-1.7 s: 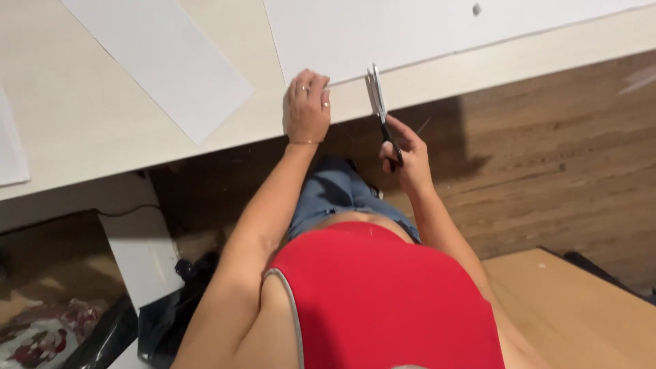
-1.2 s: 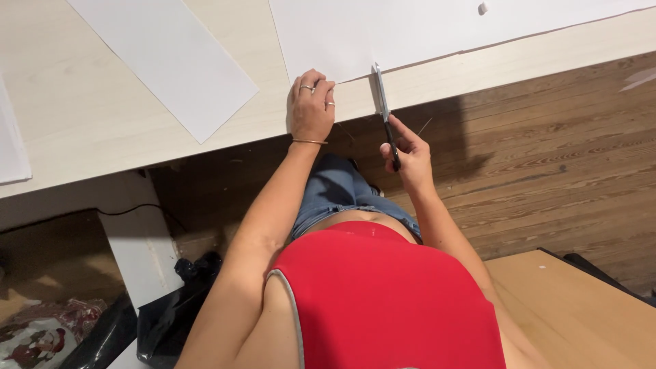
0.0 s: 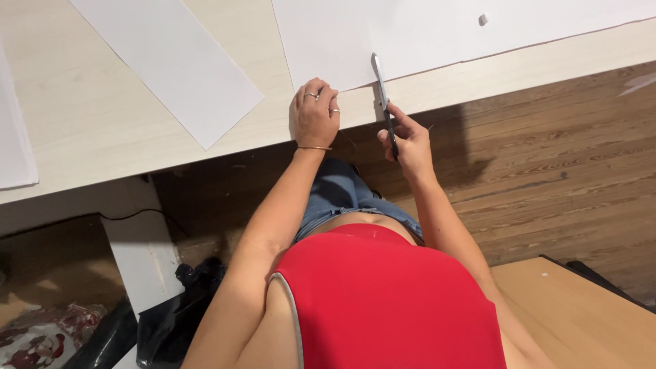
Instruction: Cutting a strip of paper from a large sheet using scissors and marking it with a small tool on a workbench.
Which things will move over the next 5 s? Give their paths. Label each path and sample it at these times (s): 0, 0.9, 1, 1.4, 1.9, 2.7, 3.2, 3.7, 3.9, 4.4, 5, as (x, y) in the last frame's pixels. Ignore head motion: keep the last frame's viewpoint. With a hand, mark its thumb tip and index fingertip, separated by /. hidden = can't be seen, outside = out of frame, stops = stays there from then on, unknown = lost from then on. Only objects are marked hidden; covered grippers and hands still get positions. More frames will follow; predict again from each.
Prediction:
black-handled scissors: (386, 111) (379, 92) (379, 91) (377, 79) (375, 69) (370, 47) (367, 35) (364, 25) (362, 11) outside outside
white paper strip: hidden hidden hidden hidden hidden hidden (326, 23) (320, 18) (318, 15) (314, 4) outside
right hand: (378, 133)/(389, 106) (370, 109)/(381, 87) (369, 109)/(381, 85) (368, 98)/(379, 76) (365, 87)/(376, 66) (362, 66)/(372, 42) (359, 54)/(368, 32) (354, 42)/(364, 20) (354, 25)/(361, 9) (350, 10)/outside outside

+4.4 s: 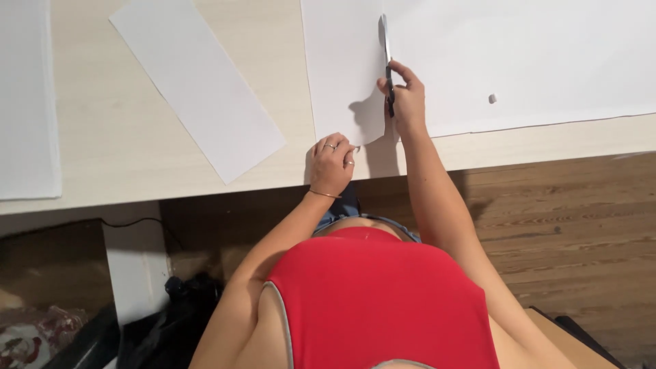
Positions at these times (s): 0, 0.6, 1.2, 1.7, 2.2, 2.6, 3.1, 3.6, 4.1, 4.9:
black-handled scissors: (388, 68) (385, 53) (384, 38) (384, 21) (382, 7) outside outside outside stops
white paper strip: (347, 70) (341, 48) (341, 41) (344, 39) (343, 33) (343, 35) (344, 30) stops
left hand: (347, 153)/(351, 152) (348, 150)/(348, 152) (357, 127)/(339, 97) (354, 121)/(332, 94) (351, 121)/(331, 90) (352, 123)/(330, 93) (351, 120)/(331, 91) (349, 119)/(331, 93) (349, 118)/(332, 93) outside
right hand: (379, 80)/(389, 65) (374, 67)/(387, 53) (372, 49)/(386, 37) (373, 32)/(386, 23) (374, 16)/(386, 7) (373, 8)/outside outside outside outside outside

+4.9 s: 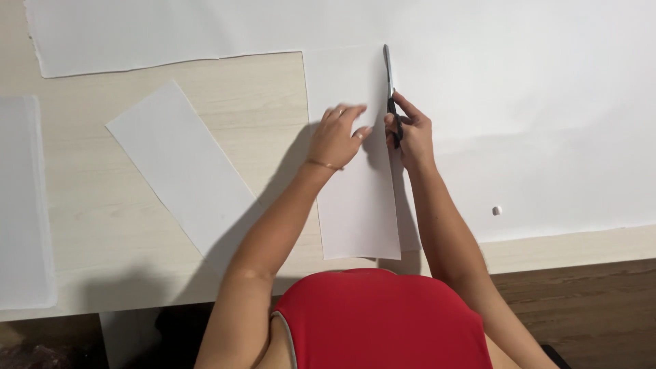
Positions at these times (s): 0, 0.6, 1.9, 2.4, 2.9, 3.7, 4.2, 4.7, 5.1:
black-handled scissors: (392, 98) (429, 60) (415, 35) (402, 37) (396, 34) (370, 34) (361, 39) (373, 42) (537, 102)
white paper strip: (354, 156) (353, 150) (352, 128) (349, 127) (354, 126) (351, 123) (352, 122) (351, 124) (346, 150)
left hand: (367, 131)/(365, 109) (374, 123)/(370, 98) (361, 108)/(365, 99) (359, 108)/(364, 99) (362, 106)/(366, 97) (361, 106)/(365, 97) (362, 106)/(367, 98) (362, 108)/(366, 99) (348, 121)/(354, 109)
right hand: (385, 114)/(394, 96) (454, 68)/(434, 58) (446, 38)/(417, 31) (430, 42)/(404, 36) (423, 40)/(398, 35) (395, 41)/(369, 33) (388, 40)/(361, 37) (390, 53)/(367, 43) (529, 133)/(542, 107)

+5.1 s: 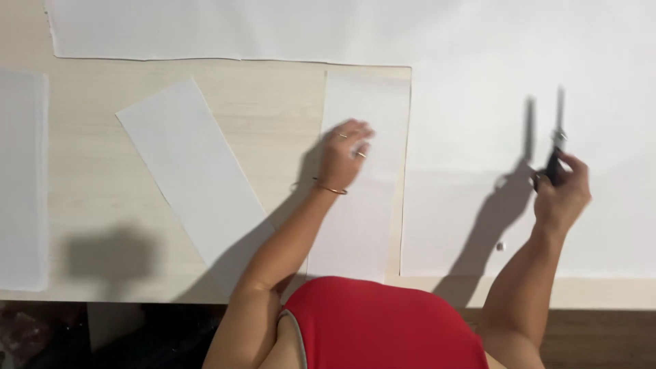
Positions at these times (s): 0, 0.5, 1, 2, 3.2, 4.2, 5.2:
black-handled scissors: (557, 149) (566, 250) stops
white paper strip: (359, 176) (365, 303) (314, 361) outside (157, 317) stops
white paper strip: (200, 182) (200, 182) (200, 182) (212, 172) (425, 186) (434, 169) (440, 173)
left hand: (363, 143)/(371, 133) (311, 214)/(298, 194) (311, 221)/(295, 199) outside (289, 188)/(295, 174) (404, 188)/(409, 157) (408, 148)/(413, 118)
right hand: (543, 178)/(561, 155) (450, 233)/(462, 216) (375, 268)/(380, 247) (248, 259)/(264, 237) (449, 259)/(450, 255) (473, 184)/(483, 166) (484, 187)/(488, 169)

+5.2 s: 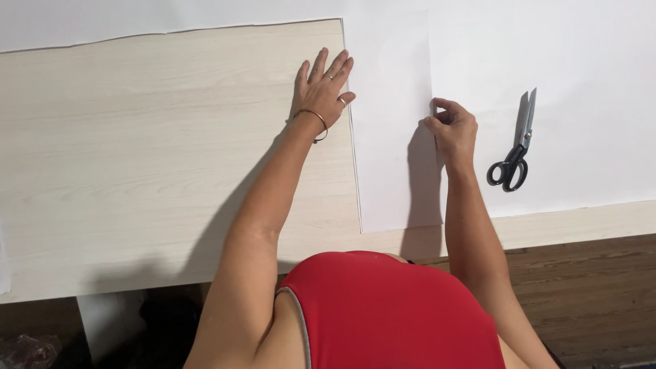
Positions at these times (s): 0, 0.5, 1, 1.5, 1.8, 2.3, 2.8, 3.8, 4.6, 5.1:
white paper strip: (394, 121) (392, 119) (397, 158) (398, 155) (398, 156) (396, 154) (393, 149) (400, 147) (395, 141) (395, 140)
left hand: (350, 93)/(350, 60) (348, 95)/(347, 60) (363, 113)/(339, 100) (360, 105)/(348, 68) (361, 107)/(351, 68) (361, 110)/(353, 66) (357, 111)/(351, 64) (358, 107)/(352, 52) stops
right hand: (429, 120)/(433, 103) (426, 122)/(431, 98) (431, 177)/(429, 161) (433, 196)/(444, 185) (431, 197)/(443, 185) (431, 199)/(441, 187) (429, 202)/(438, 190) (448, 229)/(451, 218) (443, 219)/(442, 217) (442, 218)/(442, 216)

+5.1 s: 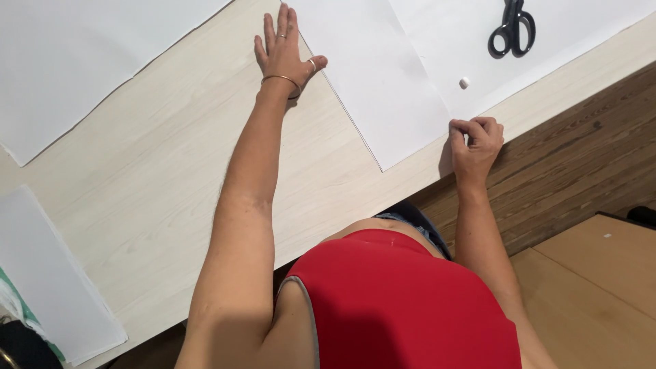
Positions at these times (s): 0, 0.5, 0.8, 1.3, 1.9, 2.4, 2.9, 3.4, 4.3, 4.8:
small white chalk piece: (464, 83) (464, 83) (464, 83) (464, 85) (439, 91) (439, 97) (456, 123) (465, 107) (438, 95) (427, 68)
left hand: (321, 61)/(290, 10) (330, 59)/(300, 16) (405, 88)/(397, 54) (434, 109)/(426, 75) (444, 119)/(431, 71) (446, 124)/(432, 69) (452, 122)/(431, 68) (452, 123)/(426, 66) (441, 97)/(414, 45) (435, 100)/(413, 44)
right hand: (455, 124)/(452, 123) (517, 140)/(516, 133) (493, 115)/(494, 103) (470, 86)/(470, 80) (453, 88)/(444, 88) (449, 93)/(444, 95) (466, 122)/(461, 124) (475, 111)/(468, 106) (448, 93)/(443, 89) (437, 62)/(431, 64)

